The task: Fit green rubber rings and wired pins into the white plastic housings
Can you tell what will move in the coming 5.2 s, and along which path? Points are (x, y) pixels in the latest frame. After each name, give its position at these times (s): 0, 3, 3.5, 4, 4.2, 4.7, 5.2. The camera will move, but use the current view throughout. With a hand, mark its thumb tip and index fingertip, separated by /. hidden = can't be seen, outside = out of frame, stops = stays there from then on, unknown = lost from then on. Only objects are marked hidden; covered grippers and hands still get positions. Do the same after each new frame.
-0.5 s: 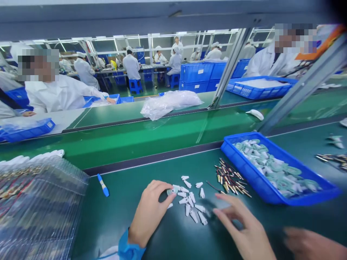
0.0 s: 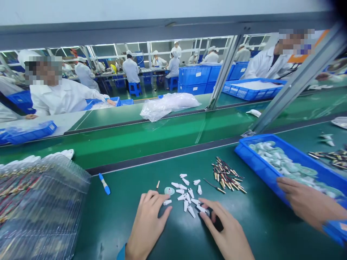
blue tray of green rings: hidden (188, 156) (181, 155) (182, 151) (184, 150) (187, 149) (184, 154)
right hand: (201, 210)/(198, 202) (212, 194)/(207, 182) (200, 184)/(198, 173) (196, 188)/(188, 183) (180, 183)/(173, 176) unknown

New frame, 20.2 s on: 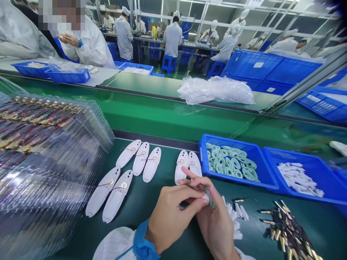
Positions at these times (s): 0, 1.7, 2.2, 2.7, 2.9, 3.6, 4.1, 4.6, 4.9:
small white plastic nozzle: (205, 197) (345, 235) hidden hidden hidden hidden hidden hidden hidden
green rubber ring: (210, 198) outside hidden hidden hidden hidden hidden hidden hidden
green rubber ring: hidden hidden hidden hidden hidden (206, 190) (180, 183) (199, 192) (203, 196)
small white plastic nozzle: hidden hidden hidden hidden hidden (224, 188) (213, 188) (209, 196) (214, 197)
left hand: (204, 200)/(210, 202) (303, 219)/(289, 187) (229, 163)/(226, 158) (228, 165)/(225, 160) (230, 166)/(226, 161) (222, 193)/(214, 176) (192, 183)/(190, 182) (207, 202)/(200, 170) (216, 206)/(205, 188)
right hand: (210, 183)/(194, 186) outside/(337, 235) outside (268, 164)/(267, 159) (277, 163)/(277, 159) (222, 187)/(208, 181) (210, 191)/(207, 187) (205, 199)/(202, 195) (212, 201)/(206, 194)

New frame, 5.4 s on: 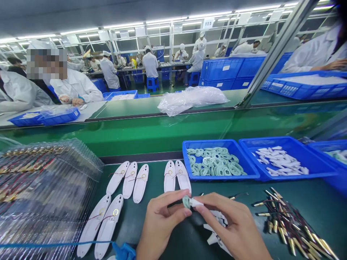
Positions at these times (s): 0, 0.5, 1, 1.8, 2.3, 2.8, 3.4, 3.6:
green rubber ring: (187, 202) (186, 198) (160, 182) (166, 188) (174, 196) (174, 198) stops
small white plastic nozzle: (196, 203) hidden hidden (178, 187) (182, 194) (180, 200) (178, 198) (178, 201)
left hand: (193, 209)/(187, 191) (188, 207)/(186, 191) (162, 186)/(160, 177) (169, 192)/(169, 180) (178, 201)/(177, 187) (177, 206)/(174, 189) (178, 206)/(173, 192) (179, 207)/(175, 196)
right hand: (195, 204)/(187, 198) (203, 199)/(197, 203) (188, 192)/(187, 186) (179, 187)/(171, 185) (176, 197)/(179, 192) (181, 202)/(174, 197) (180, 202)/(176, 203) (180, 205)/(176, 207)

